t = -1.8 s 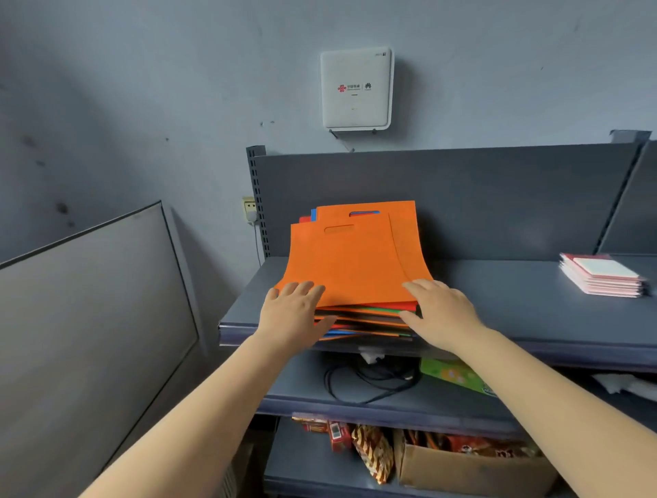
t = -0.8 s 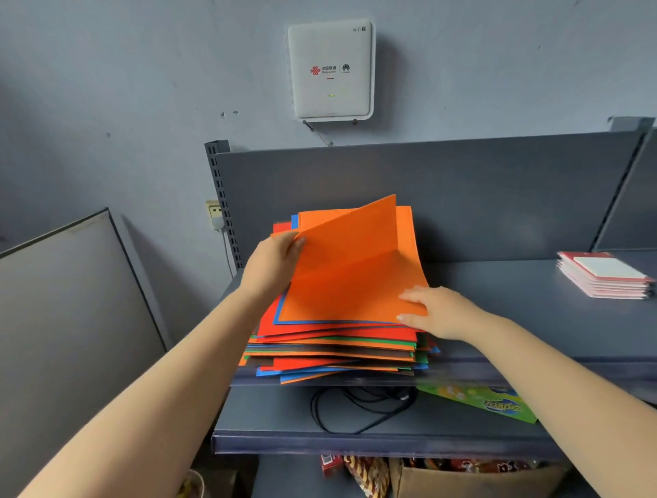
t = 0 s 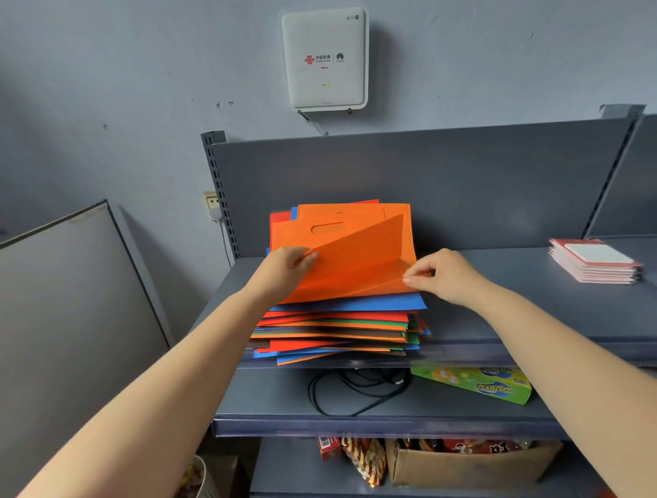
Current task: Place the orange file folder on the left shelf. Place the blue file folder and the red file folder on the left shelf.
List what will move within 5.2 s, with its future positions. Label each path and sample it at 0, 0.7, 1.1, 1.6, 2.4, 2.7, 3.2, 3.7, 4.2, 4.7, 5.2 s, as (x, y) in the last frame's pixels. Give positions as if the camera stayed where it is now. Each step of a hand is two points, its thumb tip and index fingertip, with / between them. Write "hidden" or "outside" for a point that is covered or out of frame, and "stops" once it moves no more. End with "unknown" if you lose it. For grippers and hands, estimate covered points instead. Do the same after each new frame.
orange file folder bunch: (347, 257) (381, 283) (386, 310) (319, 287) hidden hidden hidden hidden hidden hidden hidden
left hand: (315, 252)/(303, 273) (338, 322)/(342, 313) (337, 325)/(329, 302) (232, 319)/(216, 299) unknown
right hand: (400, 278)/(396, 280) (436, 276)/(442, 284) (442, 307)/(438, 293) (388, 270)/(380, 253) outside unknown

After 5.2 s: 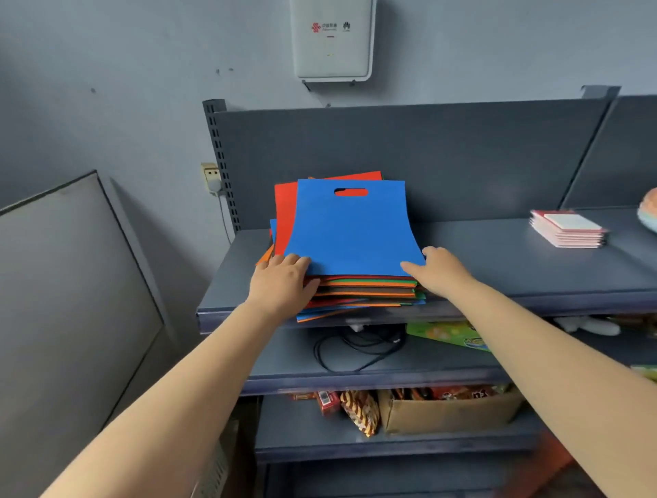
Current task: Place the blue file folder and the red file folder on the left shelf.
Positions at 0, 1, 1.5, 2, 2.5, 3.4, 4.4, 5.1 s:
blue file folder: (352, 230) (410, 214) (382, 236) (257, 270) hidden hidden hidden hidden
red file folder: (285, 218) (317, 238) (271, 256) outside hidden hidden hidden hidden
left hand: (317, 276)/(308, 260) (274, 252)/(263, 253) (210, 275)/(218, 262) outside unknown
right hand: (403, 262)/(417, 271) (469, 257)/(463, 242) (438, 276)/(432, 259) (356, 303)/(345, 283) unknown

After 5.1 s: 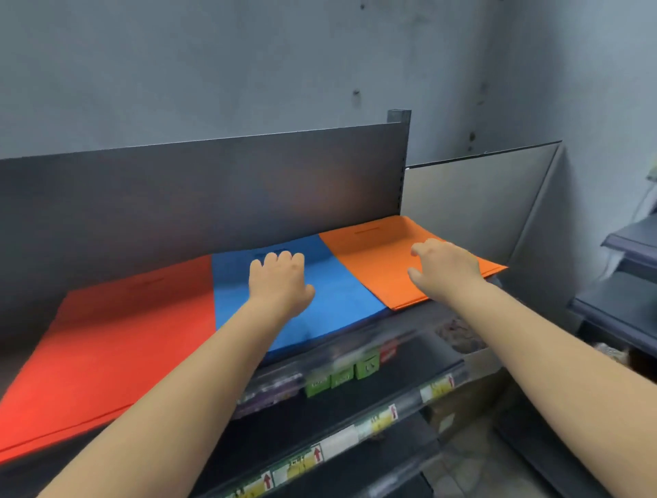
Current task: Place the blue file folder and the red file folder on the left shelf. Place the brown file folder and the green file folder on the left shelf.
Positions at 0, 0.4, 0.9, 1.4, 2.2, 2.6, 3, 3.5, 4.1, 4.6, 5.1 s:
brown file folder: outside outside outside outside outside outside outside outside outside (488, 166) (243, 231)
green file folder: outside outside outside outside outside outside outside outside (610, 167) (424, 193) (12, 365)
left hand: (306, 278)/(297, 259) (518, 225)/(509, 202) outside outside outside outside outside outside (541, 202)/(541, 188) (322, 249)/(335, 240) outside
right hand: (407, 262)/(411, 246) (604, 235)/(624, 213) outside outside outside outside outside outside outside (555, 234)/(580, 217) (345, 293)/(358, 278)

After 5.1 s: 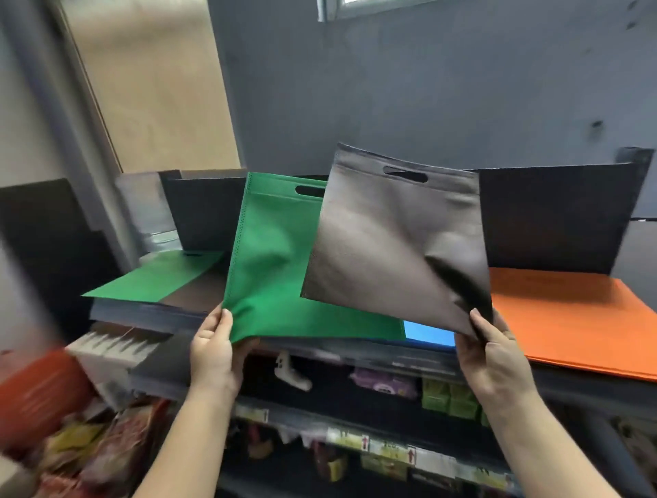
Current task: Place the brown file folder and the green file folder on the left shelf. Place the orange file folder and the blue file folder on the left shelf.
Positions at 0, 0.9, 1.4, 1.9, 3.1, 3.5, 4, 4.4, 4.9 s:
brown file folder: (400, 238) (214, 224) (203, 220) (203, 214) (225, 287) (237, 293) (237, 293) hidden hidden
green file folder: (282, 262) (107, 276) (130, 254) (157, 279) (148, 276) (148, 276) hidden hidden hidden
left hand: (225, 309)/(230, 302) (35, 316)/(36, 307) (69, 278)/(74, 271) (102, 275)/(109, 273) (187, 289)/(196, 283) (205, 282)/(210, 269) (371, 295)/(383, 264) outside outside
right hand: (466, 310)/(473, 296) (252, 267)/(249, 252) (230, 251)/(229, 239) (226, 243)/(224, 230) (248, 296)/(257, 291) (255, 290)/(270, 283) (417, 329)/(447, 303) outside unknown

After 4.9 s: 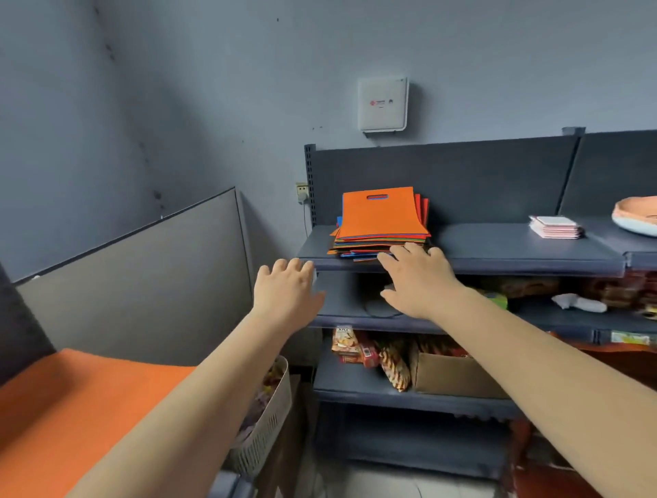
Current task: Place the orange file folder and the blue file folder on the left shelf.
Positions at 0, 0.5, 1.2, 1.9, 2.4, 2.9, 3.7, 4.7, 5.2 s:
orange file folder bunch: (380, 214) (380, 214) (382, 213) (395, 212) (387, 217) (384, 206) (389, 193) (381, 205) (384, 209)
blue file folder: hidden hidden (375, 191) (375, 191) (375, 191) (375, 191) (375, 191) (371, 188) (357, 187)
left hand: (325, 285)/(312, 260) (366, 243)/(355, 236) (376, 235)/(375, 228) (353, 230)/(343, 232) (364, 245)/(358, 230) (362, 221)/(358, 224) (361, 239)/(355, 224) (360, 216)/(347, 219) (339, 218)/(331, 230)
right hand: (377, 286)/(379, 250) (407, 241)/(411, 229) (415, 225)/(423, 227) (444, 221)/(442, 219) (428, 225)/(430, 226) (432, 211)/(431, 210) (414, 196)/(421, 203) (404, 211)/(398, 209) (415, 221)/(418, 220)

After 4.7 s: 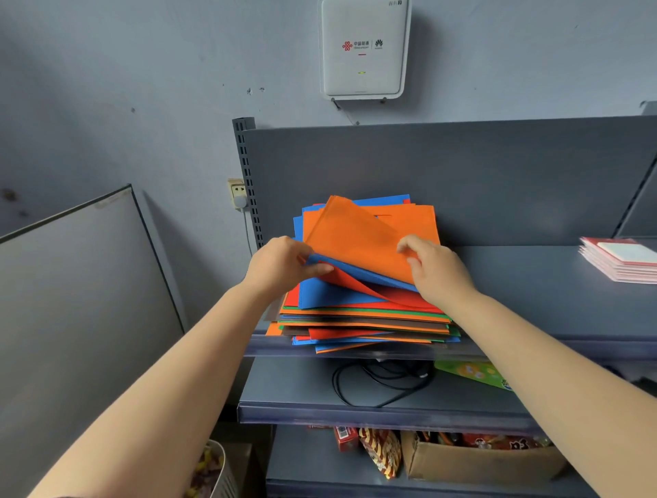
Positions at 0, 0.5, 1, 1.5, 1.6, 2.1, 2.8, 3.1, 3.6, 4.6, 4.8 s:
orange file folder bunch: (368, 238) (373, 246) (373, 264) (366, 267) (365, 269) (376, 247) (228, 322) hidden hidden hidden hidden
blue file folder: (354, 271) (308, 268) (300, 273) (291, 274) (290, 271) (271, 261) outside hidden hidden hidden hidden
left hand: (328, 265)/(306, 267) (288, 270)/(274, 290) (297, 272)/(295, 289) (287, 296)/(291, 280) (283, 293)/(289, 273) (243, 293)/(247, 267) unknown
right hand: (410, 254)/(400, 250) (431, 274)/(434, 268) (454, 270)/(462, 269) (456, 276)/(462, 282) (450, 282)/(457, 286) (471, 286)/(470, 272) (376, 372)/(374, 352) outside unknown

